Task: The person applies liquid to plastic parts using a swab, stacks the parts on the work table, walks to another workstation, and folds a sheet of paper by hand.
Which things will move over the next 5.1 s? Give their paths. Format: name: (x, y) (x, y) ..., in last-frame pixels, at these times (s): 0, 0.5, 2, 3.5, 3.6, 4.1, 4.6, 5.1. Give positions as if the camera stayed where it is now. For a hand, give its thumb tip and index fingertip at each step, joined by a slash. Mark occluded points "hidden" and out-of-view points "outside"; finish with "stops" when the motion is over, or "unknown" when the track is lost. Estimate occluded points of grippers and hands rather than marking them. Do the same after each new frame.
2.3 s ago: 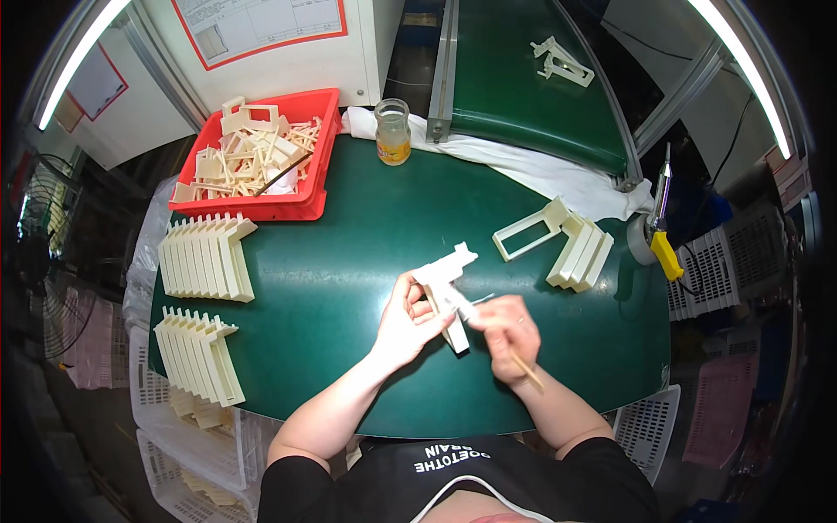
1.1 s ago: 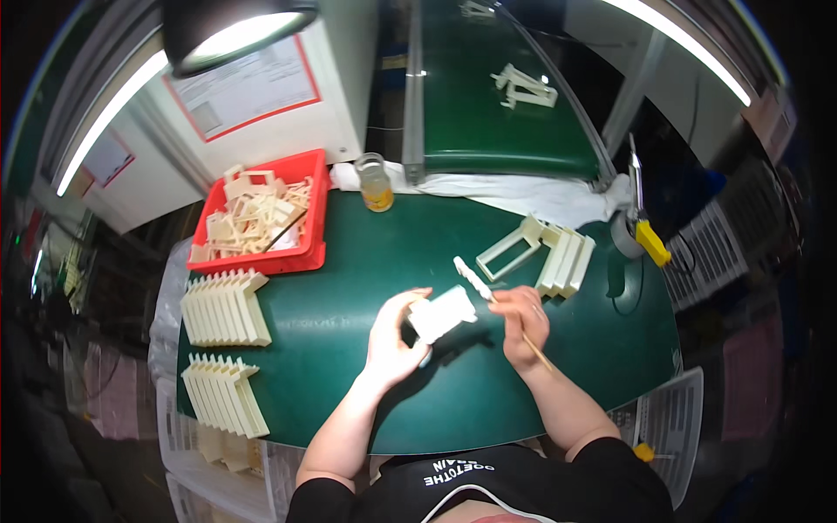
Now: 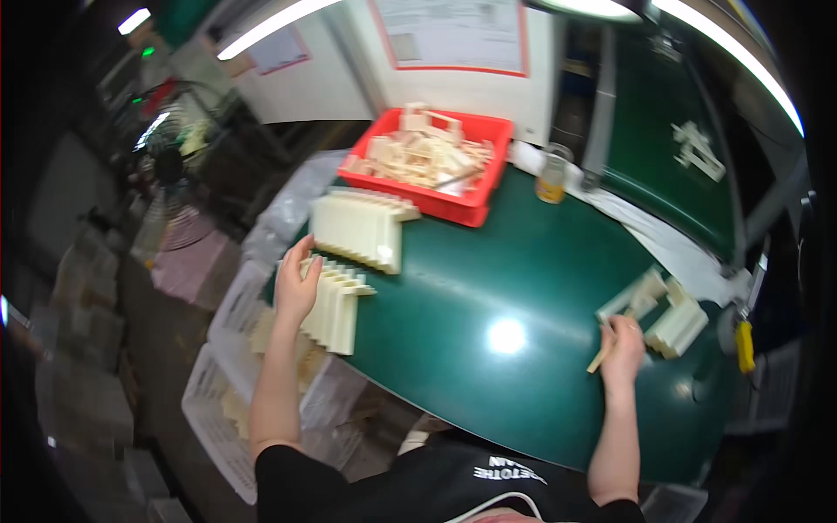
wooden swab with white cloth tip: (612, 343) (596, 341) (590, 345) (609, 352) (607, 351) (599, 346) stops
cream plastic frame part: (633, 299) (558, 302) (552, 327) (557, 308) (556, 308) (363, 182) (311, 222) (338, 221)
row of nested cream plastic parts: (362, 229) (362, 229) (362, 229) (362, 229) (362, 229) (362, 229) (356, 232) (386, 237)
left hand: (321, 265)/(314, 243) (561, 325)/(556, 295) (546, 335)/(559, 326) (537, 312)/(555, 289) (537, 310)/(554, 287) (353, 189)/(360, 178) (302, 218)/(301, 222) (330, 226)/(324, 223)
right hand: (606, 329)/(611, 320) (580, 359)/(576, 342) (589, 340)/(589, 336) (610, 335)/(595, 344) (608, 335)/(593, 344) (609, 331)/(591, 343) (599, 327)/(583, 341) (596, 327)/(581, 339)

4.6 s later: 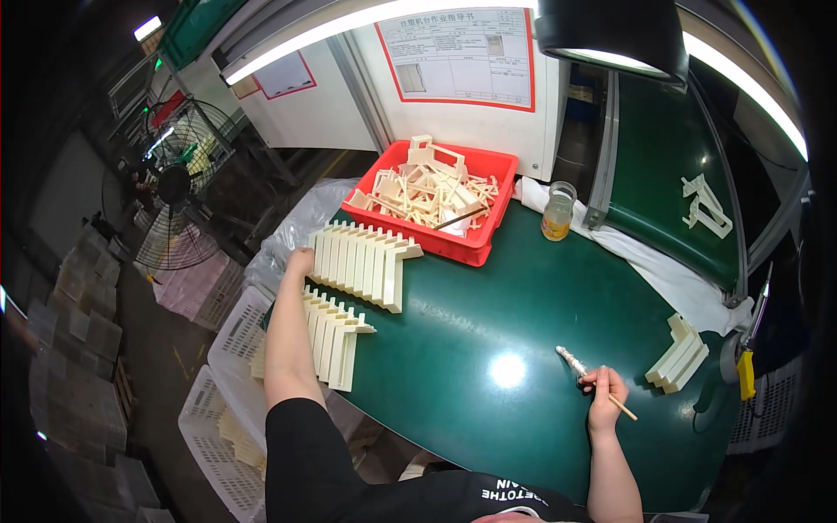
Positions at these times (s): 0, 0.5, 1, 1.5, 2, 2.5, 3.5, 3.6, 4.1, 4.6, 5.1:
wooden swab with white cloth tip: (595, 382) (598, 384) (704, 233) (664, 276) (602, 383) (592, 406) (593, 390) (610, 385) (610, 396) (624, 387) (609, 388)
cream plastic frame part: (318, 252) (344, 253) (359, 258) (359, 258) (359, 258) (359, 258) hidden hidden hidden hidden hidden
cream plastic frame part: (708, 217) (708, 217) (719, 227) (644, 275) (558, 366) (564, 363) (567, 381) (564, 380) (556, 376) (579, 377) (585, 386)
row of nested cream plastic parts: (362, 264) (392, 271) (407, 281) stops
left hand: (309, 248)/(308, 251) (336, 259)/(330, 254) (506, 401)/(520, 367) (571, 393)/(573, 340) (556, 363)/(555, 347) (561, 383)/(546, 352) (555, 377)/(559, 360) (557, 380)/(557, 357) (555, 379)/(556, 361) (542, 382)/(560, 359) (542, 377)/(574, 358)
right hand: (603, 367)/(587, 381) (600, 366)/(585, 379) (689, 243)/(699, 222) (651, 286)/(649, 279) (600, 387)/(596, 366) (584, 402)/(576, 398) (591, 383)/(592, 379) (600, 383)/(601, 379) (622, 391)/(604, 392) (631, 379)/(609, 384) (615, 370)/(602, 379)

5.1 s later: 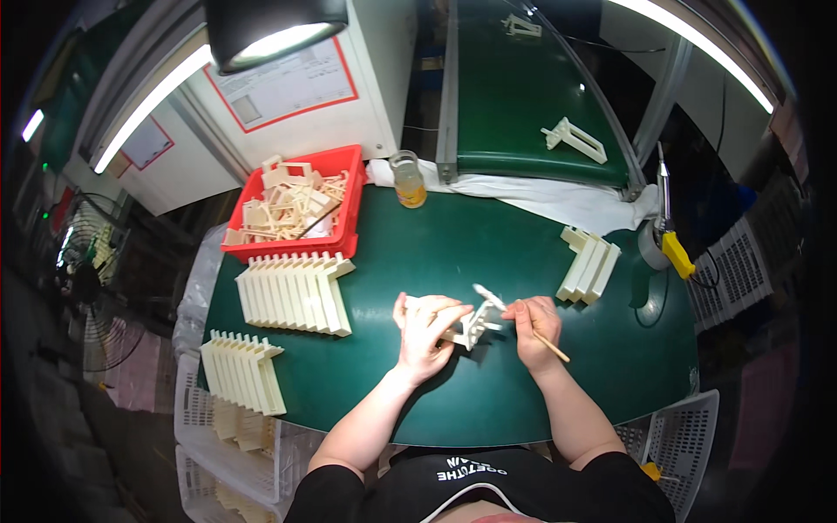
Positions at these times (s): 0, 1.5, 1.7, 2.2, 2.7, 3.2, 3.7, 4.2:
wooden swab with white cloth tip: (521, 322) (546, 251) (585, 200) (554, 199) (530, 303) (482, 355) (488, 345) (495, 325)
cream plastic frame part: (577, 140) (577, 140) (570, 217) (533, 210) (436, 303) (437, 306) (437, 310) (442, 314)
left hand: (448, 335)/(466, 307) (468, 327)/(477, 310) (463, 322)/(471, 312) (471, 328)/(472, 308) (467, 325)/(450, 295) (468, 330)/(445, 305) (467, 330)/(439, 303) (464, 325)/(447, 305)
right hand: (518, 303)/(511, 316) (525, 241)/(522, 233) (558, 209)/(570, 200) (534, 216)/(541, 193) (534, 308)/(505, 289) (478, 357)/(466, 356) (485, 346)/(472, 343) (486, 331)/(480, 328)

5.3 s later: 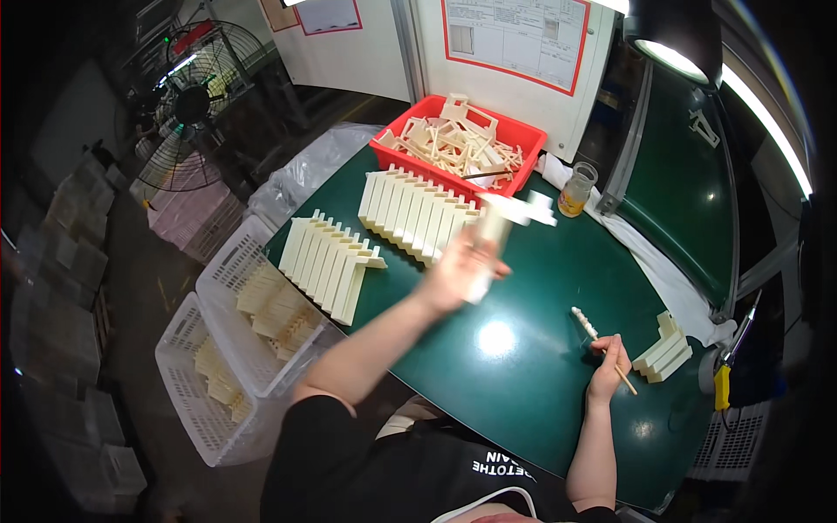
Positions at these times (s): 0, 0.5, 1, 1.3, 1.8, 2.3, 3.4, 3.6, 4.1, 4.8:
wooden swab with white cloth tip: (604, 349) (592, 351) (590, 348) (590, 349) (660, 364) (674, 383) (617, 351) (614, 347) (581, 373) (582, 377)
cream plastic frame part: (494, 238) (284, 227) (282, 239) (292, 239) (292, 239) (292, 239) hidden hidden hidden hidden
cream plastic frame part: (672, 358) (672, 358) (672, 358) (672, 358) (672, 358) (675, 362) (540, 329) (537, 330) (539, 343) (539, 346)
left hand: (487, 248)/(495, 231) (279, 221)/(276, 220) (281, 241)/(279, 232) (266, 243)/(257, 231) (520, 317)/(531, 305) (552, 347)/(560, 341) (530, 295)/(560, 310) (530, 294)/(560, 311) (539, 304)/(563, 318) (547, 313)/(563, 327)
right hand: (619, 338)/(597, 347) (604, 335)/(583, 349) (601, 333)/(581, 346) (598, 333)/(579, 346) (648, 345)/(658, 339) (660, 364)/(669, 374) (626, 363)/(604, 338) (617, 356)/(610, 335) (574, 362)/(569, 364) (577, 361)/(568, 364)

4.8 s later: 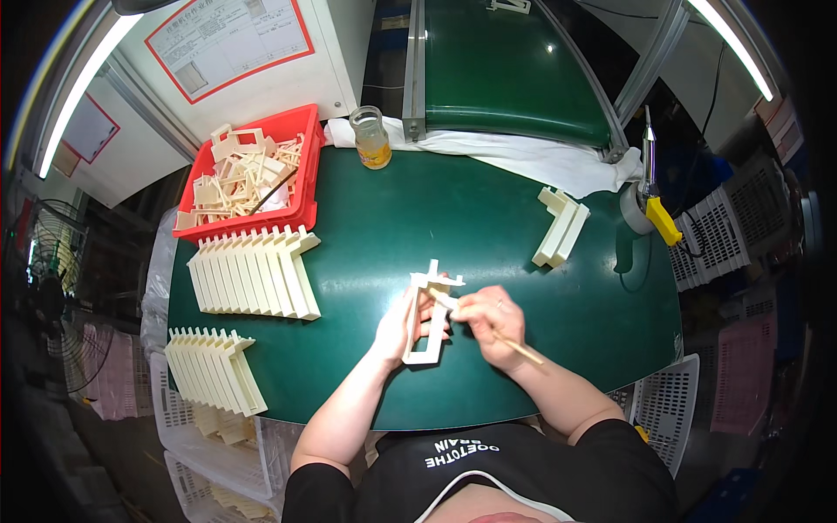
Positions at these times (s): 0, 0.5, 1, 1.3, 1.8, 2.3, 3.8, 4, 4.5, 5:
wooden swab with white cloth tip: (484, 326) (472, 339) (485, 332) (481, 327) (477, 310) (526, 270) (552, 277) (542, 279) (457, 341) (527, 259)
cream plastic frame part: (426, 315) (401, 295) (429, 295) (421, 291) (432, 315) (161, 306) hidden hidden hidden hidden
cream plastic frame part: (569, 234) (569, 234) (569, 234) (569, 234) (569, 234) (569, 234) (473, 272) (452, 279) (370, 292) (386, 291)
cream plastic frame part: (553, 228) (553, 228) (553, 228) (553, 228) (553, 228) (553, 228) (553, 228) (553, 228) (437, 384) (487, 266)
left hand: (409, 282)/(441, 279) (381, 279)/(391, 258) (445, 316)/(412, 277) (437, 310)/(404, 273) (431, 306)/(429, 283) (151, 311)/(147, 289) (434, 313)/(441, 281) (456, 337)/(450, 276) (384, 287)/(369, 265) (391, 284)/(377, 265)
right hand: (466, 315)/(461, 321) (453, 322)/(447, 336) (467, 315)/(460, 316) (483, 327)/(471, 320) (469, 309)/(470, 307) (516, 265)/(503, 255) (530, 274)/(546, 274) (522, 290)/(539, 288) (449, 390)/(443, 359) (498, 277)/(507, 257)

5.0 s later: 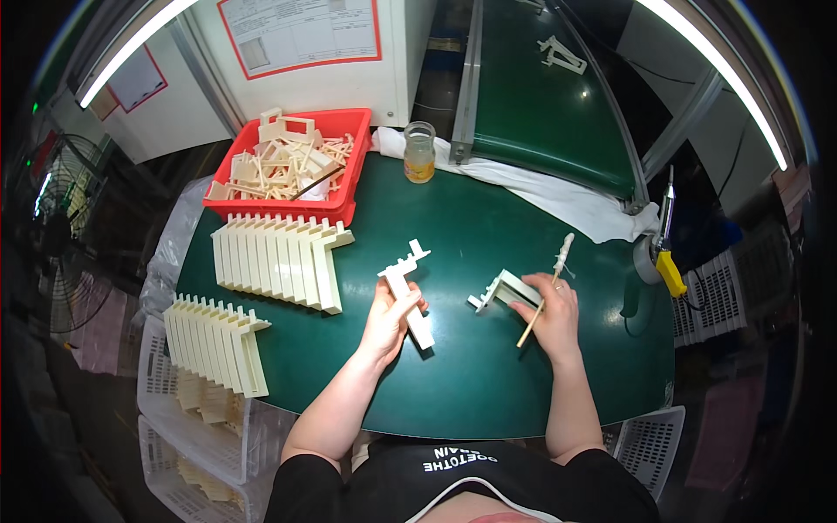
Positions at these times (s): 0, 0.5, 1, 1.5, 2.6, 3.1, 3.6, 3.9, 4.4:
wooden swab with white cloth tip: (547, 290) (484, 361) (475, 362) (516, 316) (492, 345) (492, 348) (534, 301) (551, 277) (538, 291)
cream plastic frame part: (409, 299) (438, 309) (437, 308) (439, 312) (432, 316) (446, 329) (244, 236) (189, 243) (214, 251)
left hand: (417, 293)/(405, 274) (451, 330)/(427, 295) (453, 329)/(427, 297) (432, 326)/(430, 301) (422, 295)/(435, 288) (433, 301)/(450, 303) (216, 221)/(240, 204) (184, 231)/(180, 234) (346, 289)/(342, 247)
right hand: (517, 303)/(529, 286) (479, 355)/(471, 348) (466, 361)/(458, 356) (513, 315)/(506, 312) (471, 329)/(464, 349) (492, 338)/(473, 348) (537, 304)/(522, 299) (529, 280)/(535, 270) (514, 297)/(515, 281)

